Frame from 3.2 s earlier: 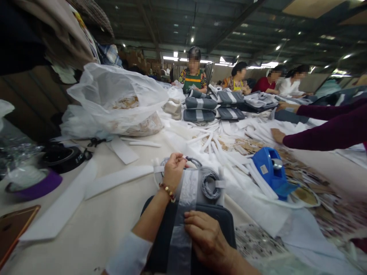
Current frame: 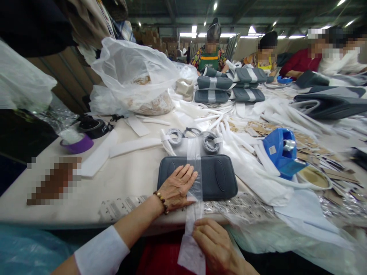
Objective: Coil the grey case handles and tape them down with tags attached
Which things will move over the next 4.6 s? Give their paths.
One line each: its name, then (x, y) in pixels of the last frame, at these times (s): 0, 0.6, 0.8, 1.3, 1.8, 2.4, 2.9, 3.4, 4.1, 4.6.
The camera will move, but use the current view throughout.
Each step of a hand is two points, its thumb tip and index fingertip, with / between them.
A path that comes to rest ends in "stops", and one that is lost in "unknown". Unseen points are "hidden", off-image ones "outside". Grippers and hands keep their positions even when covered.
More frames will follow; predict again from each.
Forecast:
translucent plastic strip: (195, 195) (194, 176) (194, 169) (194, 169) (196, 168) (197, 165) (197, 163) (195, 163) (194, 170) (195, 171)
piece of clear tape: hidden hidden hidden hidden hidden hidden (310, 163) (304, 176) (234, 163) (192, 155)
left hand: (196, 202)/(196, 175) (189, 199)/(197, 183) (190, 202)/(197, 194) (188, 192)/(191, 196) (191, 184)/(198, 174) (192, 185)/(203, 173) (193, 184)/(203, 173) (191, 185)/(200, 174) (194, 184)/(199, 173) (195, 185)/(199, 174)
right hand: (202, 241)/(191, 243) (204, 193)/(196, 200) (194, 168)/(197, 175) (192, 164)/(196, 171) (200, 158)/(199, 160) (309, 153)/(308, 163) (314, 161)/(310, 169) (305, 178)/(308, 187) (230, 192)/(236, 202) (196, 155)/(197, 158)

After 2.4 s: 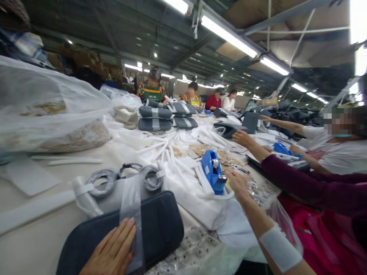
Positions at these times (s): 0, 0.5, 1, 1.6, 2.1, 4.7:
translucent plastic strip: (132, 218) (131, 216) (130, 215) (133, 224) (136, 226) hidden
piece of clear tape: hidden (225, 179) (226, 190) (176, 196) (127, 203) hidden
right hand: (224, 170)/(226, 178) (226, 178)/(227, 184) (226, 192)/(230, 199) (164, 253)/(170, 265) (132, 202)/(135, 204) (231, 197)/(232, 203)

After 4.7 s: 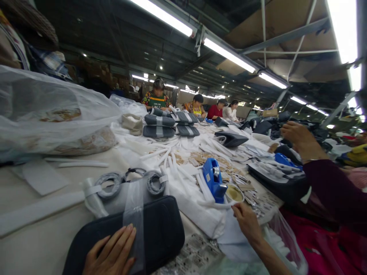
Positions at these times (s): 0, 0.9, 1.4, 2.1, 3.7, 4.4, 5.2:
dark grey case with coiled handles: hidden (131, 233) (132, 232) (132, 233) (130, 235) (131, 234) (137, 228)
piece of clear tape: (230, 201) (132, 212) (130, 207) hidden hidden hidden hidden
right hand: (232, 204)/(233, 210) (136, 214)/(141, 216) (131, 205)/(134, 205) (138, 243)/(122, 236) (101, 173)/(104, 174) (92, 182)/(104, 177) (107, 163)/(120, 165)

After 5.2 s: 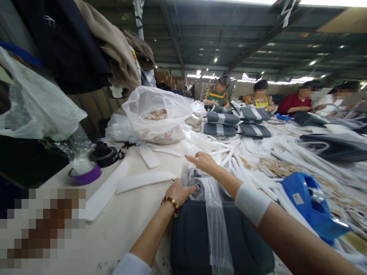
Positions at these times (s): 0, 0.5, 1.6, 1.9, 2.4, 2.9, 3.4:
dark grey case with coiled handles: (217, 225) (219, 224) (210, 214) (211, 217) (209, 220) (218, 228) (217, 256)
left hand: (195, 187)/(185, 185) (220, 185)/(220, 180) (234, 181)/(229, 179) (236, 185)/(231, 183) (234, 189)/(226, 180) (197, 197)/(184, 182) (192, 244)/(174, 213)
right hand: (190, 157)/(196, 160) (230, 170)/(233, 175) (222, 169)/(223, 169) (223, 168)/(224, 167) (222, 166)/(223, 166) (247, 196)/(241, 192) (257, 239)/(246, 225)

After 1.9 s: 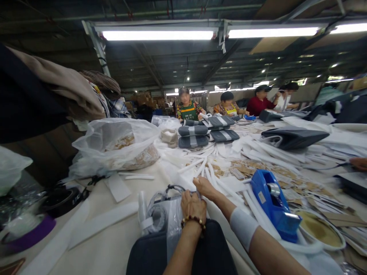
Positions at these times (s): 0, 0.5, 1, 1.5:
dark grey case with coiled handles: (179, 246) (178, 250) (178, 260) outside
left hand: (201, 200)/(198, 198) (200, 204)/(195, 196) (152, 229)/(143, 212) outside/(133, 255)
right hand: (190, 184)/(192, 182) (189, 182)/(192, 181) (207, 212)/(207, 207) (211, 262)/(210, 246)

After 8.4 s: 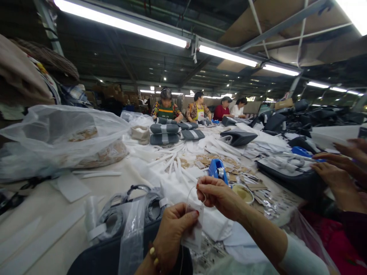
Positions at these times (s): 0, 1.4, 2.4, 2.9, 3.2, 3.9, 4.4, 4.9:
hang tag with string: hidden hidden (236, 170) (238, 159) (232, 161) (194, 191) (193, 199) (199, 198)
left hand: (201, 213)/(196, 219) (178, 162)/(172, 162) (179, 170)/(173, 171) (185, 169)/(182, 171) (211, 170)/(209, 169) (196, 191)/(193, 187) (192, 201)/(195, 192) (195, 195)/(199, 196)
right hand: (197, 188)/(200, 190) (230, 180)/(230, 181) (238, 160)/(237, 163) (239, 147)/(242, 150) (237, 140)/(238, 144) (199, 154)/(202, 159) (192, 159)/(195, 164) (200, 158)/(203, 164)

